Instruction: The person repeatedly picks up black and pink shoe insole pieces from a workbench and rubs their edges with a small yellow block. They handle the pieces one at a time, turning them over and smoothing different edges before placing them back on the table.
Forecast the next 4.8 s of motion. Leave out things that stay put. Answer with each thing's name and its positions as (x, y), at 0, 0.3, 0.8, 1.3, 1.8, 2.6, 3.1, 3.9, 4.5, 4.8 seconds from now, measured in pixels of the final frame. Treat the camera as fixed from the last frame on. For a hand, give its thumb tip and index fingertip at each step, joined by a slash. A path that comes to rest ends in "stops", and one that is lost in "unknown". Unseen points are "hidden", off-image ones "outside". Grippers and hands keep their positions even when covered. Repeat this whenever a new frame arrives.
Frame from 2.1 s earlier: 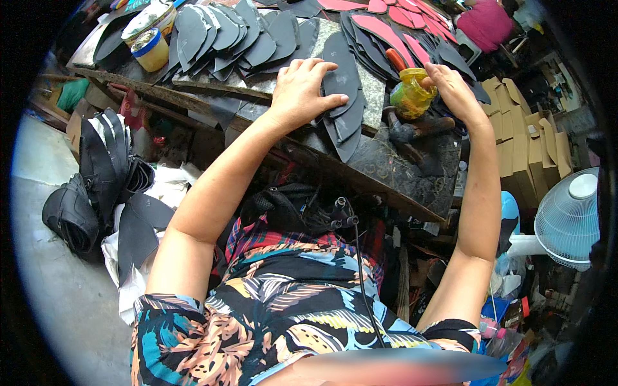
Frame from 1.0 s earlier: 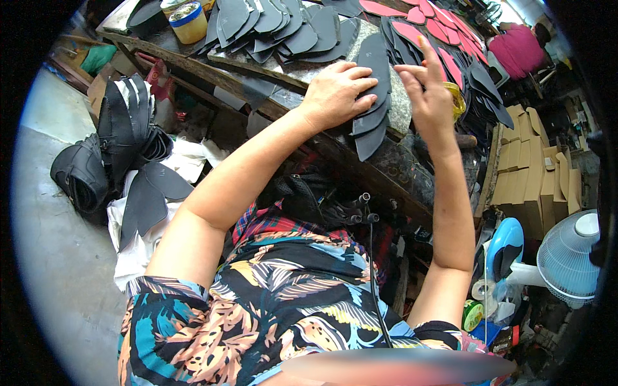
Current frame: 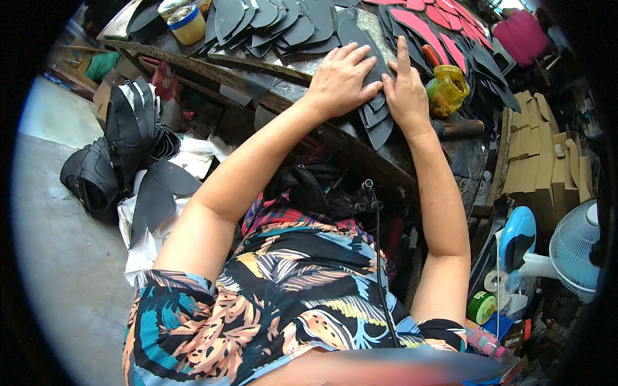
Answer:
black leather shoe piece: (365, 58) (371, 63) (368, 65) (374, 63) (385, 51) (318, 139) (324, 145) (333, 135) (325, 121) (258, 98)
left hand: (378, 81)/(374, 61) (373, 76)/(369, 61) (367, 77)/(358, 66) (377, 86)/(366, 57) (381, 45)/(363, 28) (341, 130)/(347, 87) (348, 139)/(353, 90) (359, 112)/(359, 75) (345, 92)/(345, 62) (269, 79)/(269, 47)
right hand: (383, 75)/(403, 37) (384, 76)/(402, 39) (386, 75)/(409, 38) (395, 74)/(406, 39) (408, 56)/(439, 24) (399, 106)/(393, 75) (395, 106)/(396, 71) (387, 152)/(375, 125) (398, 164)/(377, 153) (448, 138)/(456, 109)

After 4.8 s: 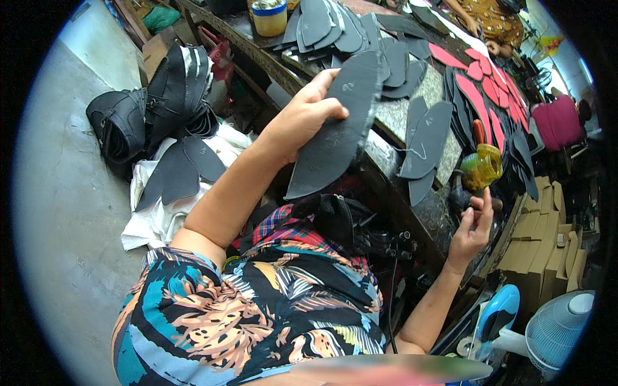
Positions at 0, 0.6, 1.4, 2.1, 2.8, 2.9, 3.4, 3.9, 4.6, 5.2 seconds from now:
black leather shoe piece: (338, 125) (387, 59) (407, 85) stops
black leather shoe piece: (428, 140) (428, 140) (436, 141) (431, 145) (423, 180) (411, 187) (405, 198) (408, 193) (404, 175) (378, 130)
left hand: (347, 108)/(351, 76) (391, 49)/(395, 19) (429, 151)/(430, 110) (428, 136)/(436, 97) (445, 165)/(450, 136) (433, 168)/(439, 135) (427, 184)/(436, 152) (435, 173)/(442, 140) (426, 146)/(434, 120) (382, 108)/(392, 85)
right hand: (471, 210)/(487, 187) (470, 209)/(485, 188) (509, 143)/(501, 152) (493, 180)/(515, 146) (456, 178)/(489, 144) (466, 178)/(484, 146) (464, 175)/(478, 148) (447, 203)/(452, 171) (430, 230)/(417, 213) (500, 153)/(499, 160)

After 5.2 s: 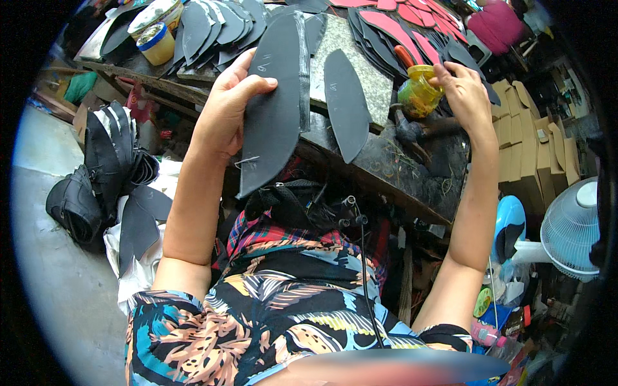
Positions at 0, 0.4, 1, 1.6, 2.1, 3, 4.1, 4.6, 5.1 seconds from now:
black leather shoe piece: (273, 106) (268, 41) (277, 43) stops
black leather shoe piece: (347, 104) (347, 104) (348, 102) (344, 104) (315, 153) (313, 150) (287, 118) (265, 44) (265, 44)
left hand: (273, 81)/(279, 53) (263, 25)/(253, 0) (348, 107)/(334, 68) (325, 128)/(319, 78) (337, 117)/(335, 80) (337, 107)/(337, 75) (297, 87)/(288, 53) (244, 9)/outside (267, 151)/(270, 140)
right hand: (436, 70)/(440, 79) (459, 55)/(449, 67) (384, 111)/(397, 72) (372, 97)/(394, 55) (375, 92)/(368, 58) (378, 143)/(359, 107) (422, 144)/(412, 115) (431, 155)/(439, 128) (426, 148)/(446, 121)

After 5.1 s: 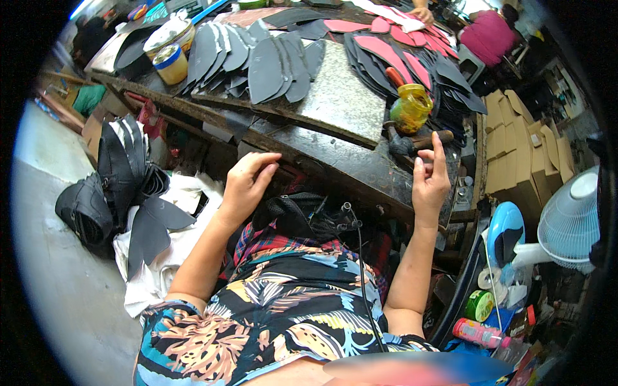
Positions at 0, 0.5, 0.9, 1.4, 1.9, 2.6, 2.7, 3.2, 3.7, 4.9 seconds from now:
pink and black shoe piece: (381, 52) (381, 52) (381, 52) (381, 52) (381, 52) (371, 49) (372, 49) (383, 39) (441, 35) hidden
left hand: (274, 166)/(277, 157) (265, 160)/(268, 151) (350, 116)/(359, 107) (353, 117)/(352, 111) (352, 116)/(345, 109) (347, 109)/(334, 99) (348, 109)/(335, 99) (352, 109)/(339, 101) stops
right hand: (418, 160)/(434, 133) (417, 160)/(435, 134) (422, 139)/(434, 109) (402, 71)/(420, 51) (413, 64)/(428, 49) (378, 65)/(374, 32) (384, 65)/(378, 36) (397, 54)/(392, 29) (467, 51)/(465, 23) (411, 68)/(414, 49)

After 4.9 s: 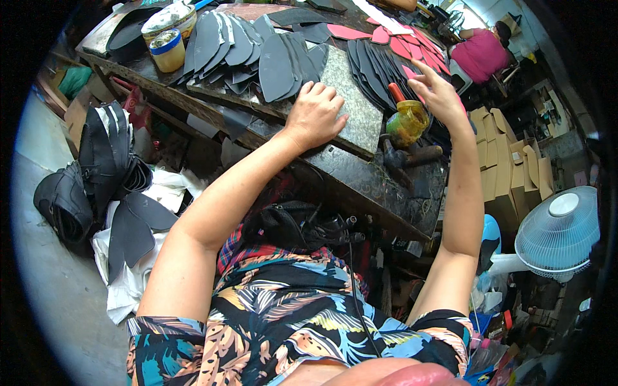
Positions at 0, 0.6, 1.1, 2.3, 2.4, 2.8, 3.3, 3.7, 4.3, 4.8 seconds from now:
black leather shoe piece: (275, 68) (275, 68) (275, 68) (275, 68) (275, 68) (275, 68) (275, 68) (275, 68) (275, 68) (281, 51)
stack of pink and black shoe pieces: (374, 70) (374, 70) (374, 70) (374, 70) (371, 69) (375, 70) (392, 67) (387, 67) (386, 31) (336, 56)
right hand: (410, 81)/(415, 62) (412, 105)/(415, 116) (457, 129)/(449, 122) (399, 90)/(412, 57) (402, 96)/(407, 57) (407, 92)/(408, 54) (421, 73)/(432, 40) (400, 82)/(414, 45) (418, 57)/(437, 22) (408, 92)/(446, 65)

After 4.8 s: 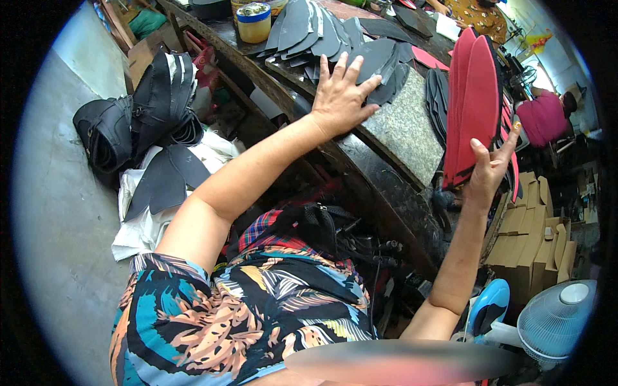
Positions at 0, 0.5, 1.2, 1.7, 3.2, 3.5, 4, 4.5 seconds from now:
black leather shoe piece: (368, 60) (374, 56) (384, 49) stops
stack of pink and black shoe pieces: (473, 104) (475, 123) (436, 108) (406, 149) (428, 147) (429, 155) (427, 161) (427, 161)
right hand: (474, 138)/(513, 123) (467, 150)/(510, 135) (431, 150)/(469, 121) (437, 139)/(468, 118) (438, 147)/(484, 115) (440, 140)/(471, 110) (454, 151)/(457, 123) (456, 150)/(459, 123)

